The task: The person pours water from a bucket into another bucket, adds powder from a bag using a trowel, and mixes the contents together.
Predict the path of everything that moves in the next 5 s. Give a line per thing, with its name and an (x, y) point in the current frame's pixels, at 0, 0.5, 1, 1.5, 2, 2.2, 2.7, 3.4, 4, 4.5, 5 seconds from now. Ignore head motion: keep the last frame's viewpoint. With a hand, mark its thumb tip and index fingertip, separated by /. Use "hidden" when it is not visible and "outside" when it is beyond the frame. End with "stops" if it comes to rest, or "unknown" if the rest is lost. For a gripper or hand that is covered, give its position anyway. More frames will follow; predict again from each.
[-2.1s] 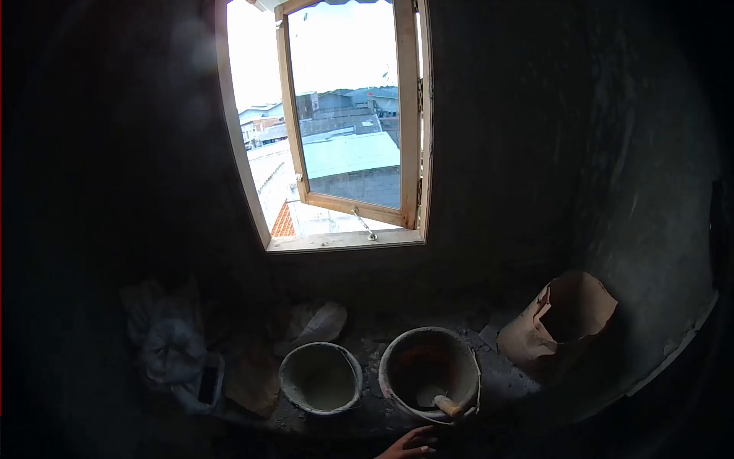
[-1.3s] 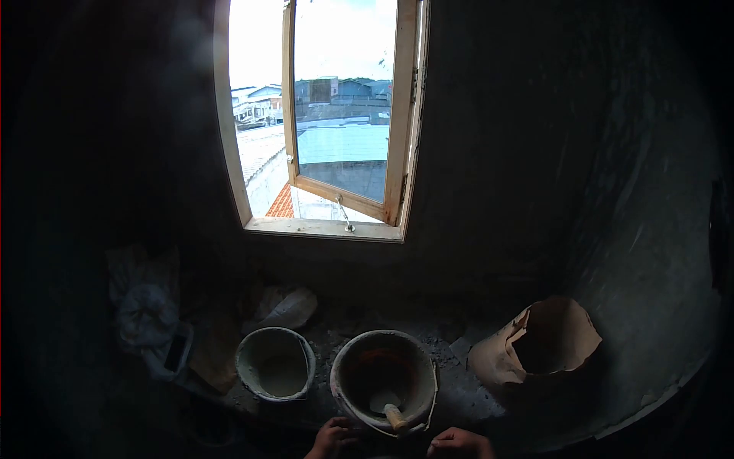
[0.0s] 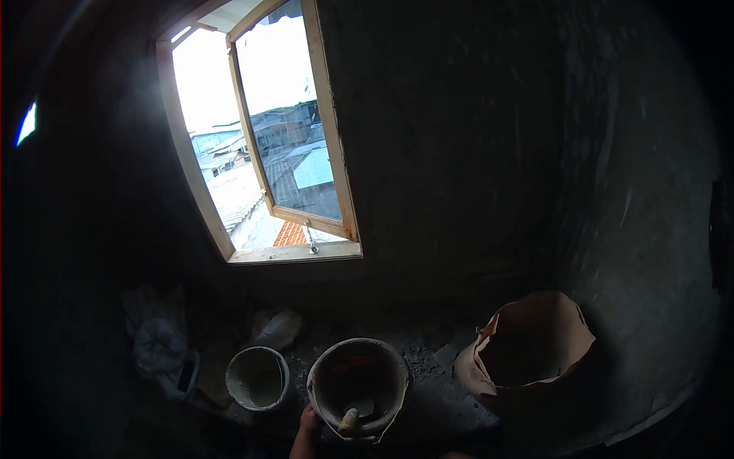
large cement-crusted orange bucket: (358, 387) (369, 385) (367, 385) (376, 386) (392, 394) (387, 393) (378, 378) stops
wooden-handled trowel: (353, 415) (353, 415) (353, 415) (362, 413) (397, 414) (409, 410) (412, 395) (408, 399) (410, 387) (405, 386) (384, 399)
left hand: (321, 406)/(325, 398) (322, 397)/(328, 391) (311, 411)/(327, 411) (337, 409)/(339, 408) (347, 414)/(347, 414) (341, 410)/(343, 409) (311, 404)/(321, 403) outside (281, 448)/(289, 450) (230, 403)/(246, 401) (249, 403)/(249, 400)
right hand: outside outside outside (359, 444)/(357, 424) (410, 434)/(409, 422) (424, 422)/(425, 407) (435, 423)/(431, 414) (429, 426)/(423, 428) (430, 402)/(433, 390) (397, 401)/(405, 388) (358, 411)/(363, 398)

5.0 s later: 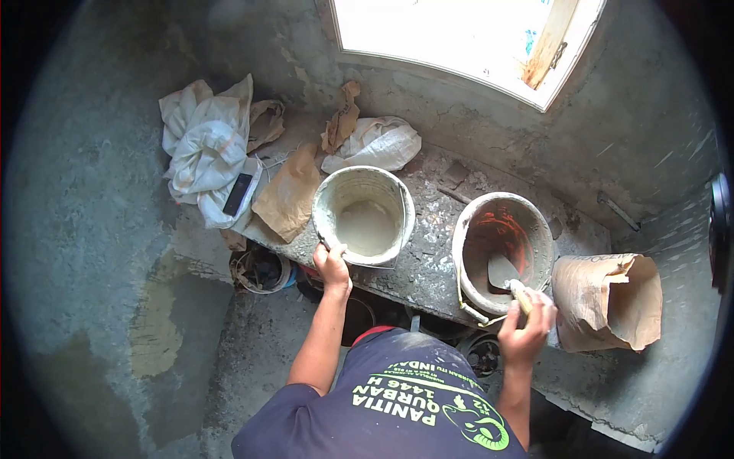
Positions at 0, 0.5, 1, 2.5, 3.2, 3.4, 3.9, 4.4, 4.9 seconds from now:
small pale green water bucket: (364, 216) (370, 234) (440, 253) (521, 228) (529, 228) (535, 231) (538, 232) (455, 208) (352, 217)
left hand: (340, 246)/(338, 241) (334, 251)/(328, 242) (369, 240)/(388, 215) (511, 175)/(506, 174) (526, 176)/(522, 173) (538, 183)/(535, 180) (539, 185)/(534, 182) (394, 204)/(404, 194) (310, 211)/(308, 206)
right hand: (516, 305)/(529, 292) (443, 341)/(439, 326) (490, 326)/(460, 320) (515, 294)/(487, 300) (522, 293)/(497, 304) (525, 294)/(500, 304) (531, 297)/(503, 305) (516, 346)/(486, 327) (500, 352)/(488, 355)

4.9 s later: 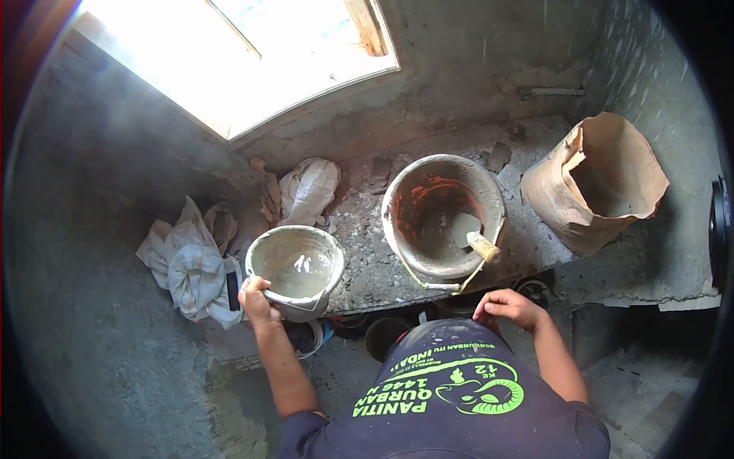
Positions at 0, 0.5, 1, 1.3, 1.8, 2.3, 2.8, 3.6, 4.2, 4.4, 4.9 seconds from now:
large cement-crusted orange bucket: (443, 218) (443, 218) (443, 218) (443, 218) (443, 218) (437, 217) (472, 218) (485, 219) (491, 217) stops
small pale green water bucket: (295, 269) (313, 232) (314, 244) stops
wooden-handled trowel: (474, 239) (474, 239) (474, 239) (474, 239) (474, 239) (474, 239) (495, 245) (512, 216) (503, 219) (512, 230) (503, 241)
left hand: (262, 283)/(259, 280) (291, 255)/(290, 258) (296, 292)/(310, 287) (365, 299)/(368, 301) (376, 283)/(379, 287) (406, 256)/(416, 244) (445, 259)/(451, 256) (443, 250)/(450, 247) (436, 260)/(443, 258) (398, 281)/(409, 280) (324, 301)/(340, 298)
right hand: (486, 309)/(478, 317) (470, 342)/(474, 338) (476, 338)/(481, 333) (500, 309)/(504, 310) (550, 287)/(548, 289) (538, 279)/(538, 243) (530, 272)/(522, 248) (537, 223)/(537, 219) (520, 235)/(520, 228) (525, 245)/(531, 238) (514, 264)/(516, 254)

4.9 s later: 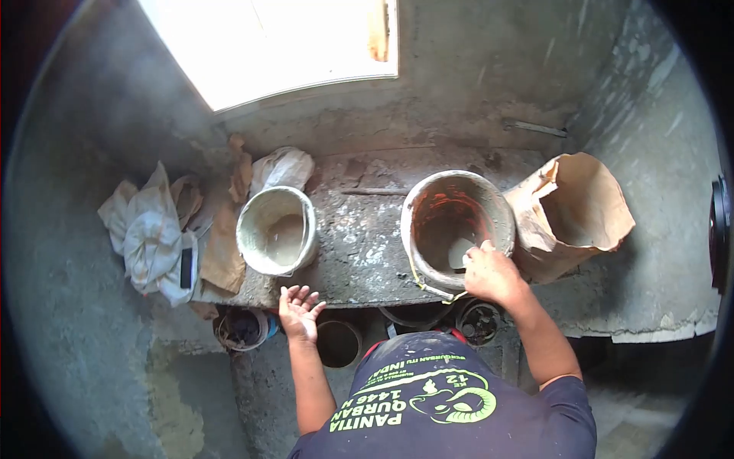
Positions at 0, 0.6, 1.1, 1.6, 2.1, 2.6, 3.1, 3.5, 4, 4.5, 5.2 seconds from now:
small pale green water bucket: (278, 231) (278, 231) (276, 234) (305, 229) (388, 207) (405, 194) (423, 198) (430, 192) (378, 193) (299, 212) (291, 236)
wooden-handled trowel: (464, 256) (466, 260) (466, 259) (469, 258) (470, 254) (468, 250) (464, 250) (465, 250) (466, 252) (468, 251) (482, 230)
left hand: (280, 289)/(296, 288) (250, 274)/(273, 266) (267, 264)/(263, 261) (269, 259)/(264, 240) (338, 216)/(344, 186) (363, 195)/(367, 164) (381, 193)/(387, 164) (391, 186)/(395, 156) (315, 201)/(325, 181) (263, 245)/(262, 229) (284, 297)/(295, 289)
right hand: (475, 277)/(477, 269) (472, 275)/(479, 263) (472, 270)/(480, 257) (485, 273)/(488, 248) (493, 269)/(492, 247) (493, 271)/(490, 249) (492, 272)/(489, 251) (491, 274)/(488, 252) (492, 272)/(488, 253) (485, 270)/(486, 252) (509, 250)/(508, 237)

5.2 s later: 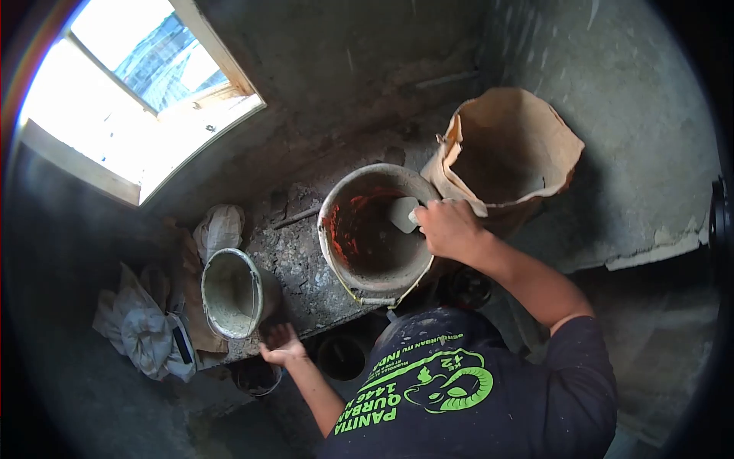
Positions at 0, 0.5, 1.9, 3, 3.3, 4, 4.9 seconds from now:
wooden-handled trowel: (411, 216) (428, 187) (511, 149) (488, 187) (487, 189) (492, 185) (523, 142)
left hand: (259, 344)/(266, 333) (319, 282)/(335, 276) (337, 264)/(349, 257) (339, 265)/(352, 257) (340, 265)/(351, 257) (338, 264)/(349, 258) (337, 263)/(351, 264)
right hand: (434, 234)/(429, 220) (485, 214)/(478, 189) (556, 201)/(553, 172) (489, 194)/(501, 194) (484, 194)/(497, 196) (487, 189)/(496, 191) (553, 140)/(570, 153)

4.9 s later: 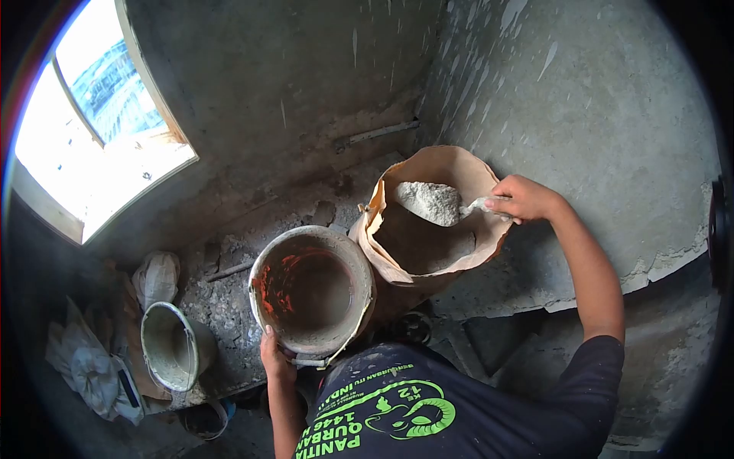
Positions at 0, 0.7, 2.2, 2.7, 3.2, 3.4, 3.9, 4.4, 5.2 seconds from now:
wooden-handled trowel: (453, 207) (340, 291) (458, 211) (449, 227) (448, 237) (445, 242) (413, 249) (426, 221) (417, 246)
right hand: (486, 205)/(504, 215) (373, 291)/(389, 300) (488, 222)/(493, 211) (463, 235)/(467, 227) (450, 240)/(467, 239) (446, 247)/(465, 243) (406, 251)/(418, 247) (444, 234)/(452, 230) (415, 259)/(424, 250)

